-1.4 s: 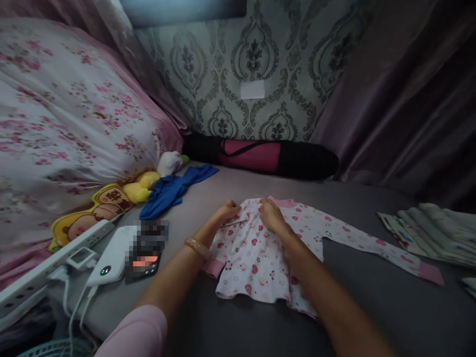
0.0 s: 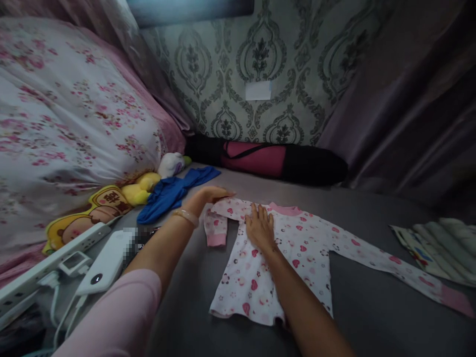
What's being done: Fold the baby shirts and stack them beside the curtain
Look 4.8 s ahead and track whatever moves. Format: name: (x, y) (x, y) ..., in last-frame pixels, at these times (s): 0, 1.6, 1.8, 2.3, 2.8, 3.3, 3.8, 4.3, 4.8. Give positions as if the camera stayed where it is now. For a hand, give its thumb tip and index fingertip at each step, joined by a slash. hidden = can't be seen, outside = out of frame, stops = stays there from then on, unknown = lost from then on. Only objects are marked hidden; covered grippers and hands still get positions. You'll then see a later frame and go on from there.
white and pink patterned baby shirt: (275, 256) (272, 261) (270, 261) (271, 259) (270, 258) (278, 264) (283, 269) (284, 273) (282, 277)
left hand: (238, 198)/(234, 202) (206, 197)/(204, 194) (242, 212)/(240, 209) outside/(344, 346) (330, 338)/(331, 331) (366, 344)/outside (368, 343)/(359, 346) (266, 207)/(266, 205) (273, 209)/(271, 212)
right hand: (248, 217)/(254, 204) (244, 217)/(250, 207) (282, 217)/(277, 211) (378, 265)/(371, 267) (441, 289)/(440, 290) (466, 281)/(470, 283) (464, 283)/(470, 286) (470, 272)/(472, 273) (304, 215)/(301, 216)

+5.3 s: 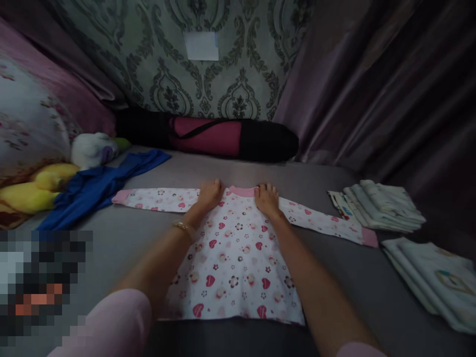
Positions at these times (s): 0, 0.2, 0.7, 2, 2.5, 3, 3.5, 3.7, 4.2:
left hand: (225, 187)/(221, 187) (221, 190)/(221, 184) (277, 224)/(279, 228) (270, 217)/(280, 209) (274, 220)/(280, 207) (274, 225)/(282, 212) (190, 242)/(193, 244) (163, 271)/(165, 276) (172, 286)/(170, 287)
right hand: (258, 188)/(258, 186) (281, 196)/(277, 195) (289, 286)/(302, 310) (270, 230)/(274, 212) (260, 274)/(259, 245) (266, 348)/(253, 300) outside/(235, 347) (219, 245)/(208, 243) (196, 222)/(198, 206)

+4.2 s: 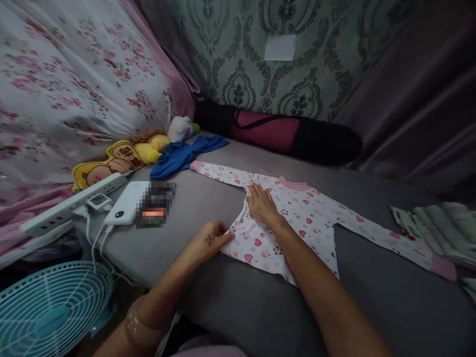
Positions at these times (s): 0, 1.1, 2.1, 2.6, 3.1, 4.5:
white and pink patterned baby shirt: (284, 226) (282, 228) (288, 232) (283, 228) (280, 229) (276, 232)
left hand: (234, 233)/(228, 236) (243, 233)/(244, 229) (235, 265)/(249, 240) (269, 210)/(275, 199) (269, 207)/(263, 192) (252, 172)/(251, 172)
right hand: (248, 197)/(249, 186) (281, 206)/(283, 194) (281, 328)/(271, 283) (286, 217)/(284, 205) (295, 223)/(300, 210) (330, 198)/(325, 196)

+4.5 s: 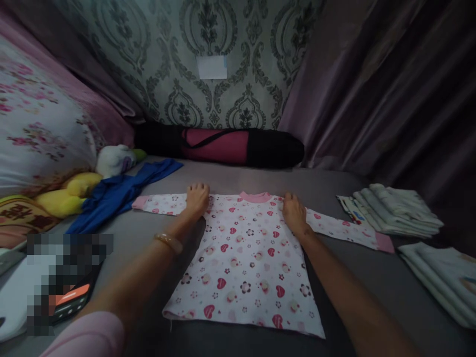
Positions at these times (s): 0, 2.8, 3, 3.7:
left hand: (209, 194)/(209, 194) (286, 206)/(289, 202) (285, 203)/(290, 200) (287, 208)/(288, 206)
right hand: (288, 202)/(285, 201) (398, 213)/(410, 214) stops

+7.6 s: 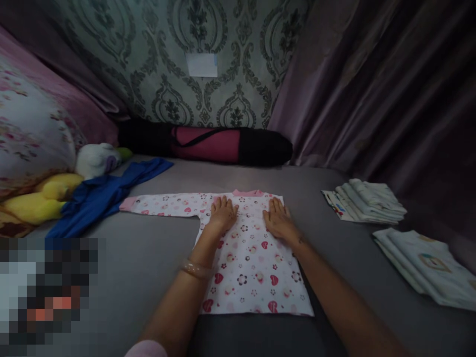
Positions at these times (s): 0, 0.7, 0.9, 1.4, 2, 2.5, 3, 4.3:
left hand: (236, 206)/(230, 201) (220, 203)/(226, 198) (198, 192)/(201, 191) (137, 207)/(128, 211) (139, 210)/(126, 208) (134, 178)/(135, 173) (191, 166)/(200, 158) (211, 203)/(217, 193)
right hand: (265, 212)/(271, 201) (273, 211)/(282, 201) (272, 210)/(281, 201) (217, 212)/(221, 199) (202, 207)/(209, 196) (202, 208)/(208, 196) (204, 207)/(207, 196) (262, 206)/(266, 201)

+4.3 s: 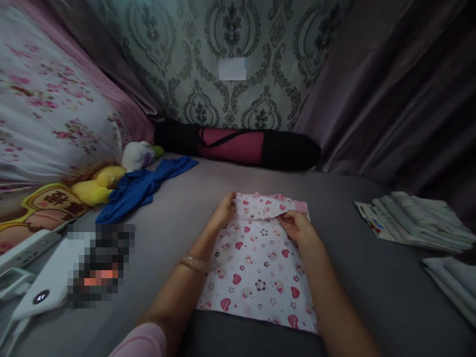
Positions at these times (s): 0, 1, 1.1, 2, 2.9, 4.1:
left hand: (232, 203)/(238, 194) (231, 213)/(241, 199) (231, 213)/(242, 198) (229, 197)/(233, 189) (234, 214)/(245, 200) (249, 207)/(255, 200)
right hand: (284, 212)/(289, 207) (306, 214)/(303, 209) (307, 214)/(304, 207) (280, 206)/(277, 198) (261, 217)/(267, 205) (264, 214)/(265, 201)

